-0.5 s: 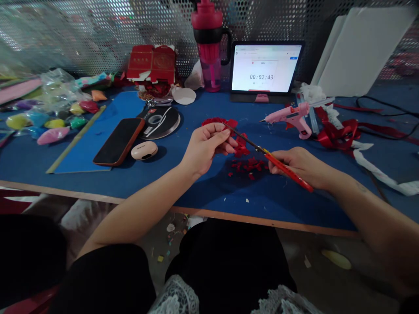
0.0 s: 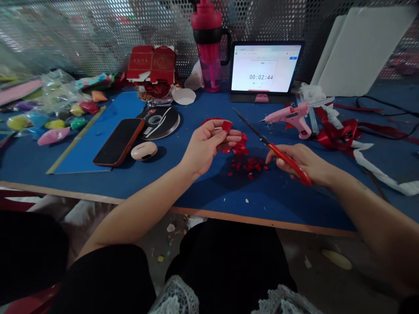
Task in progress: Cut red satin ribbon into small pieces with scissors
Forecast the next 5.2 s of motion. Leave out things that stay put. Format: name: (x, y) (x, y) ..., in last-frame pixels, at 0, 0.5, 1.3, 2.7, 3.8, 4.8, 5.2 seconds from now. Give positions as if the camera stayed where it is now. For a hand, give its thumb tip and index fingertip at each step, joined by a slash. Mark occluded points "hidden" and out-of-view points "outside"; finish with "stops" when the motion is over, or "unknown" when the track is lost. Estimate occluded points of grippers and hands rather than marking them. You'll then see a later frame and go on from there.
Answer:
scissors with red and yellow handles: (270, 147) (269, 153) (268, 153) (267, 156) (267, 156) (269, 151) (265, 156)
small red satin ribbon piece: (227, 126) (226, 126) (225, 120) (230, 126) (228, 125) (234, 117) (234, 117)
left hand: (227, 131)/(230, 127) (229, 130)/(224, 129) (225, 126)/(220, 125) (228, 132)/(224, 133) (228, 132)/(222, 133) (148, 232)/(161, 245) (213, 126)/(213, 124)
right hand: (269, 161)/(270, 165) (268, 171)/(268, 167) (268, 172)/(267, 167) (265, 175)/(270, 174) (265, 172)/(271, 175) (266, 164)/(275, 161) (263, 173)/(267, 155)

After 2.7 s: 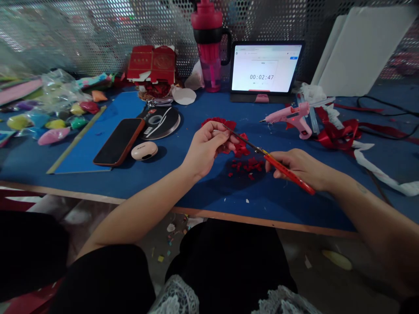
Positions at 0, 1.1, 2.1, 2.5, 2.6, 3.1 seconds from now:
small red satin ribbon piece: (230, 126) (228, 125) (234, 117) (234, 117) (234, 117) (230, 113)
left hand: (228, 132)/(224, 133) (228, 132)/(222, 133) (148, 232)/(161, 245) (214, 126)/(213, 124) (227, 126)/(224, 123) (227, 118)/(225, 122)
right hand: (265, 175)/(270, 174) (265, 172)/(271, 175) (266, 164)/(275, 161) (263, 173)/(267, 155) (263, 173)/(268, 157) (269, 174)/(273, 154)

